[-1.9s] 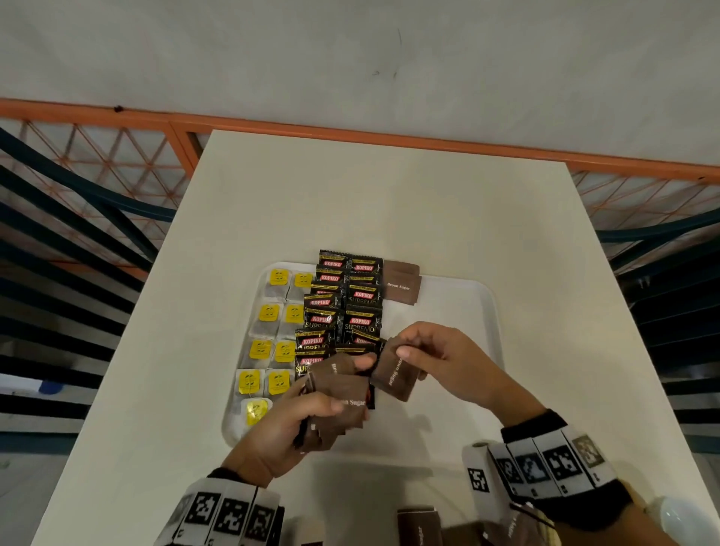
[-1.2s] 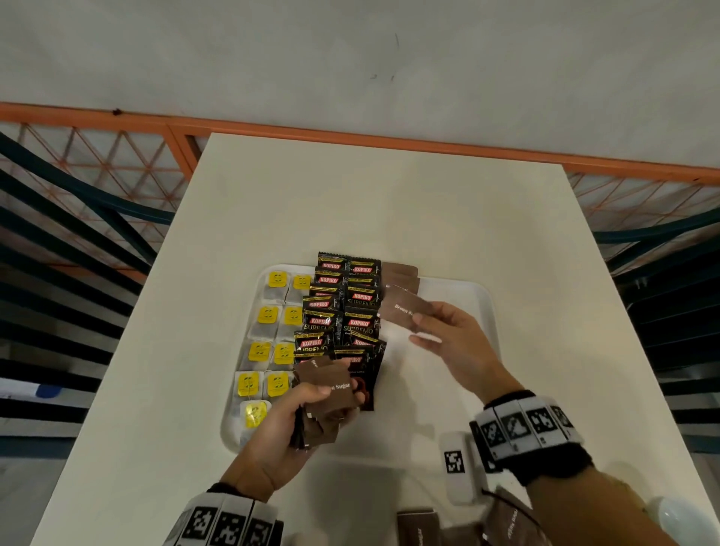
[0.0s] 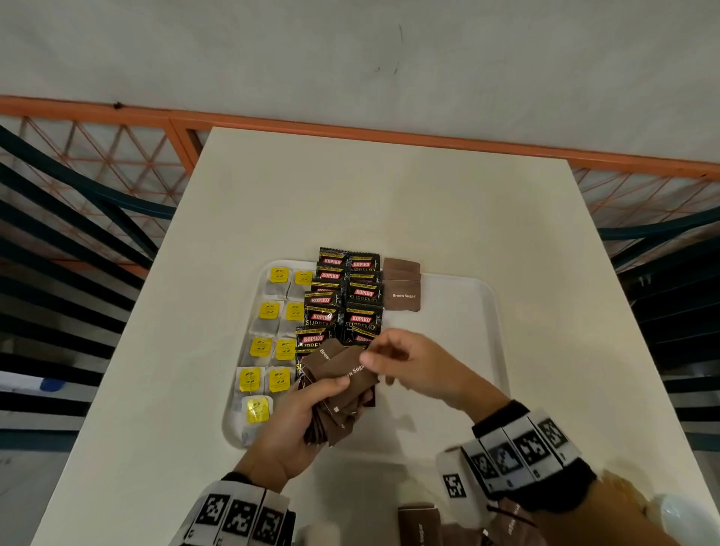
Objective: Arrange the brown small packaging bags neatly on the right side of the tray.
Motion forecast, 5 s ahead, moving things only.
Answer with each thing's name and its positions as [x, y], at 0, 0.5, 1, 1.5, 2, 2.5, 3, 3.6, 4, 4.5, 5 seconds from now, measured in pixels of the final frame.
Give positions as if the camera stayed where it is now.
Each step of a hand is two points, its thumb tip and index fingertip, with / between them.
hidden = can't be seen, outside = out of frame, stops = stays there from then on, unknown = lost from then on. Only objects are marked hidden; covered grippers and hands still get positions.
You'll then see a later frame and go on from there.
bunch of brown sugar packets: [334, 396] [326, 401] [331, 395] [314, 411] [301, 426] [316, 420] [317, 429] [309, 435] [287, 437] [265, 430] [289, 329]
brown sugar packet: [354, 371] [400, 329] [405, 306] [410, 305] [410, 305] hidden hidden hidden hidden hidden hidden
brown sugar packet: hidden [325, 366] [344, 319] [345, 319] [343, 314] [402, 299] [418, 311] [400, 313] stops
pair of black coffee sachets: [349, 383] [349, 383] [349, 383] [349, 383] [349, 383] [349, 383] [349, 383] [349, 383] [334, 396] [329, 391] [333, 387]
left hand: [349, 381]/[365, 362] [335, 375]/[359, 371] [342, 386]/[356, 351] [326, 402]/[342, 368] [318, 419]/[331, 386] [330, 419]/[348, 376] [327, 428]/[349, 388] [328, 441]/[340, 394] [300, 432]/[317, 394] [281, 424]/[296, 389] [301, 322]/[316, 299]
right hand: [359, 355]/[366, 357] [403, 338]/[416, 335] [417, 306]/[421, 308] [350, 319]/[365, 293] [332, 329]/[343, 295] [402, 313]/[395, 277] [425, 311]/[428, 307] [409, 311]/[430, 306] [365, 368]/[388, 343] [367, 367]/[386, 338] [373, 336]/[363, 318]

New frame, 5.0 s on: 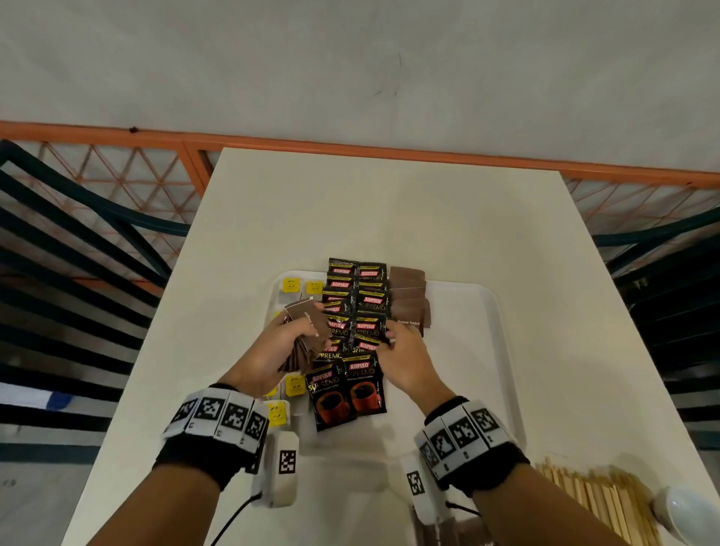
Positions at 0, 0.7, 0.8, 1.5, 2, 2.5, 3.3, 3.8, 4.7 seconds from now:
bunch of brown sugar packets: [306, 334] [279, 379] [298, 414] [330, 446] [313, 350] [312, 367] [336, 413] [340, 408] [334, 410]
brown sugar packet: hidden hidden hidden hidden hidden [320, 351] [371, 388] [384, 393] [415, 328]
pair of black coffee sachets: [347, 391] [348, 389] [349, 390] [351, 417] [364, 425] stops
pair of black coffee sachets: [353, 346] [351, 352] [351, 352] [350, 365] [352, 365] [359, 363] stops
left hand: [316, 327]/[330, 306] [294, 370]/[305, 348] [316, 413]/[319, 381] [341, 455]/[349, 402] [321, 353]/[331, 350] [329, 359]/[341, 347] [349, 380]/[362, 369] [373, 400]/[363, 369] [341, 402]/[356, 375]
right hand: [383, 340]/[373, 324] [371, 381]/[387, 376] [367, 392]/[382, 389] [383, 365]/[391, 367] [396, 340]/[394, 335] [365, 342]/[359, 342] [380, 395]/[368, 389] [394, 387]/[389, 382] [427, 326]/[429, 323]

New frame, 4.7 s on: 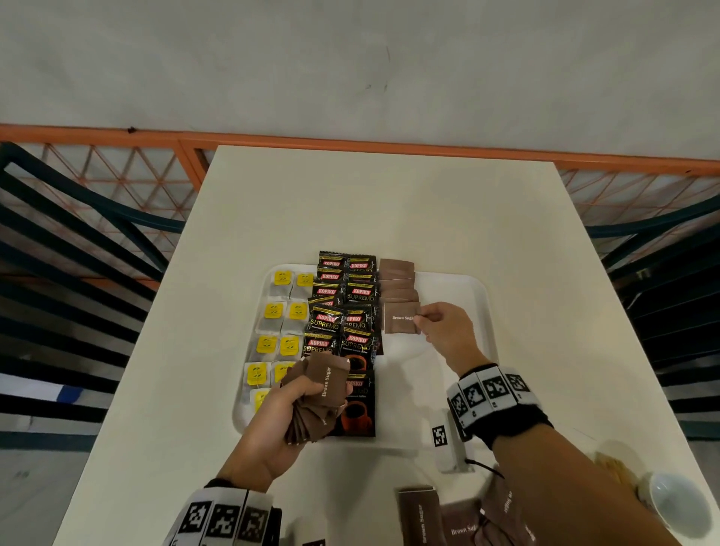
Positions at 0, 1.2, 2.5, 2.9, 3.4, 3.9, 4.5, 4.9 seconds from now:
bunch of brown sugar packets: [317, 395] [327, 392] [332, 410] [325, 410] [323, 412] [324, 414] [330, 422] [323, 432]
brown sugar packet: [327, 379] [376, 366] [402, 336] [402, 336] [402, 336] hidden hidden hidden
brown sugar packet: hidden hidden [353, 374] [354, 381] [407, 354] [398, 349] stops
brown sugar packet: hidden hidden hidden hidden [326, 395] [335, 396] [347, 389] [359, 404]
left hand: [323, 387]/[339, 361] [348, 373]/[351, 358] [350, 379]/[355, 369] [347, 383]/[350, 364] [333, 377]/[342, 365] [332, 399]/[347, 366] [345, 395]/[355, 361] [351, 410]/[354, 376]
right hand: [415, 316]/[418, 313] [394, 365]/[389, 368] [366, 376]/[365, 365] [370, 399]/[366, 385] [423, 362]/[425, 357] [415, 351]/[419, 350] [363, 383]/[359, 380] [375, 402]/[374, 401]

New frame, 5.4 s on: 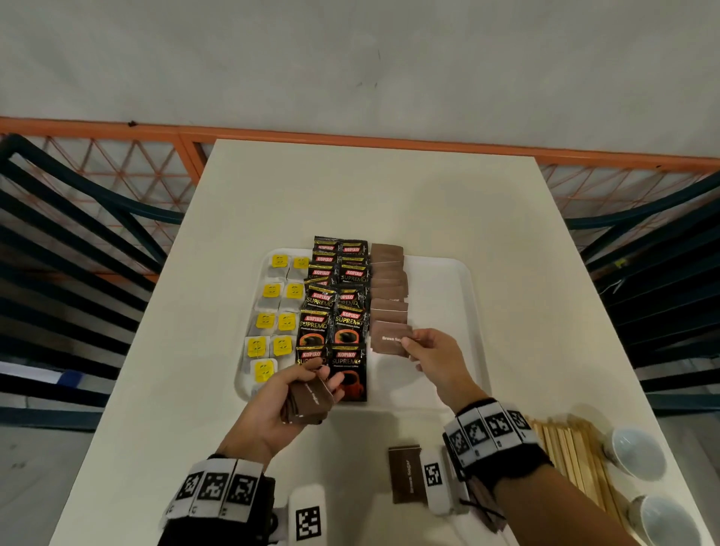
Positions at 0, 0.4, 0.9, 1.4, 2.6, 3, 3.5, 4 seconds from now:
bunch of brown sugar packets: [307, 397] [295, 396] [296, 395] [278, 407] [309, 418] [329, 417] [316, 420] [322, 416]
brown sugar packet: [312, 396] [301, 389] [319, 380] [317, 390] [385, 354] [390, 353] [390, 353] hidden
brown sugar packet: hidden hidden hidden hidden [327, 397] [353, 389] [392, 369] [385, 366]
brown sugar packet: hidden hidden hidden hidden hidden hidden [326, 419] [348, 404]
left hand: [318, 375]/[327, 363] [300, 367]/[314, 359] [311, 382]/[315, 356] [306, 393]/[303, 377] [319, 403]/[326, 383] [349, 397]/[347, 379] [319, 411]/[332, 379] [342, 407]/[345, 388]
right hand: [403, 340]/[405, 340] [396, 334]/[408, 333] [352, 367]/[350, 377] [335, 378]/[332, 370] [397, 345]/[413, 346] [360, 394]/[360, 391] [400, 365]/[405, 358] [390, 352]/[400, 348]

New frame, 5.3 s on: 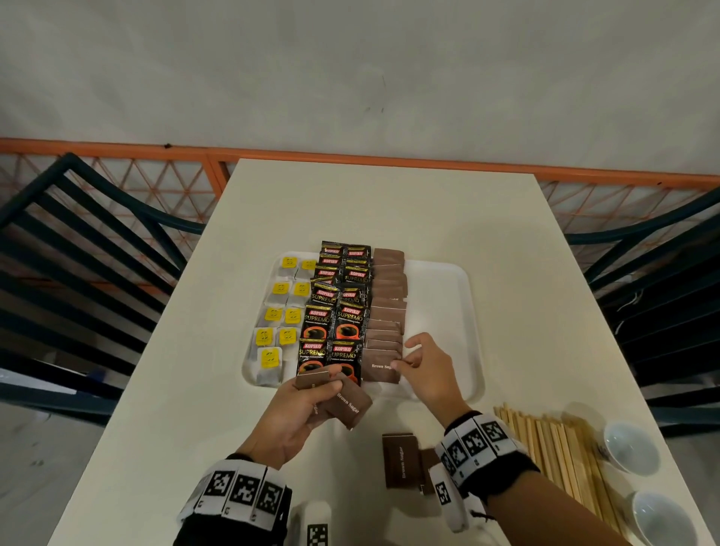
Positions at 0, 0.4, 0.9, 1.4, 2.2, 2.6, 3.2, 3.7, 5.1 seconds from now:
brown sugar packet: [349, 402] [347, 391] [382, 377] stops
small stack of brown sugar packets: [401, 459] [401, 459] [401, 459] [401, 459] [401, 459] [401, 456] [432, 475] [420, 446] [325, 397]
loose pile of brown sugar packets: [481, 461] [481, 461] [481, 461] [481, 461] [481, 461] [472, 467] [476, 472] [486, 415] hidden
brown sugar packet: [428, 466] [428, 466] [428, 466] [428, 466] [428, 466] [428, 466] [477, 497] [480, 479] [423, 415]
left hand: [340, 385]/[344, 366] [338, 374]/[341, 359] [314, 373]/[334, 359] [361, 379]/[360, 373] [384, 401]/[383, 387] [413, 468]/[409, 422] [441, 485]/[440, 439] [430, 431]/[432, 432] [340, 387]/[342, 364]
right hand: [393, 359]/[404, 346] [359, 391]/[357, 380] [394, 369]/[391, 364] [398, 368]/[392, 360] [431, 398]/[424, 386] [467, 523]/[461, 430] [469, 468]/[453, 440] [489, 401]/[492, 381] [433, 410]/[433, 404]

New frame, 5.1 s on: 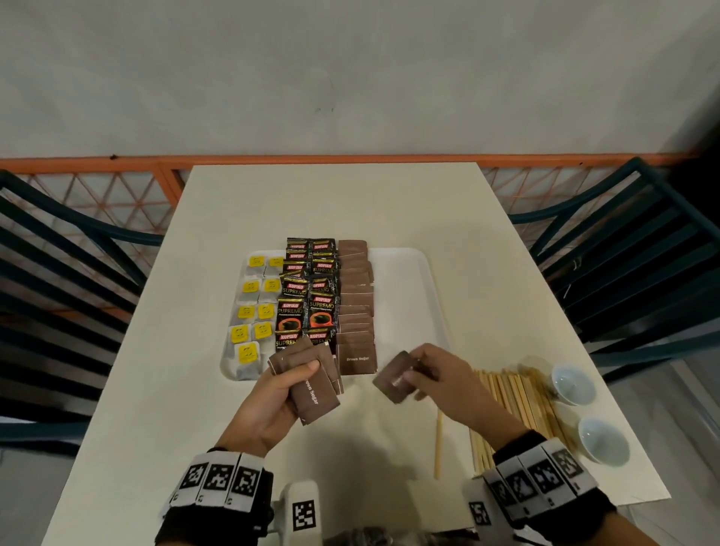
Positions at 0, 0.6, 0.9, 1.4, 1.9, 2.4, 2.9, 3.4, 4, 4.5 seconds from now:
small stack of brown sugar packets: [306, 377] [261, 349] [253, 356] [258, 357] [287, 356] [299, 350] [282, 344] [292, 345] [295, 339] [293, 338]
brown sugar packet: [397, 377] [284, 370] [344, 340] [357, 356] [355, 357] [354, 354] stops
brown sugar packet: hidden hidden hidden hidden hidden [318, 339] [356, 309] [354, 332] stops
brown sugar packet: hidden hidden hidden hidden hidden hidden [298, 353] [312, 352] [335, 320] [357, 307]
left hand: [318, 364]/[318, 343] [278, 344]/[288, 319] [263, 352]/[268, 321] [265, 351]/[266, 323] [297, 351]/[296, 326] [310, 352]/[315, 327] [288, 350]/[286, 318] [300, 351]/[297, 321] [307, 335]/[307, 317] [301, 338]/[302, 315]
right hand: [406, 373]/[405, 367] [293, 365]/[302, 362] [354, 339]/[352, 334] [367, 359]/[371, 348] [362, 354]/[378, 336] [325, 345]/[335, 341] [367, 309]/[369, 307] [363, 327]/[376, 321] [344, 319]/[343, 315] [365, 301]/[368, 294]

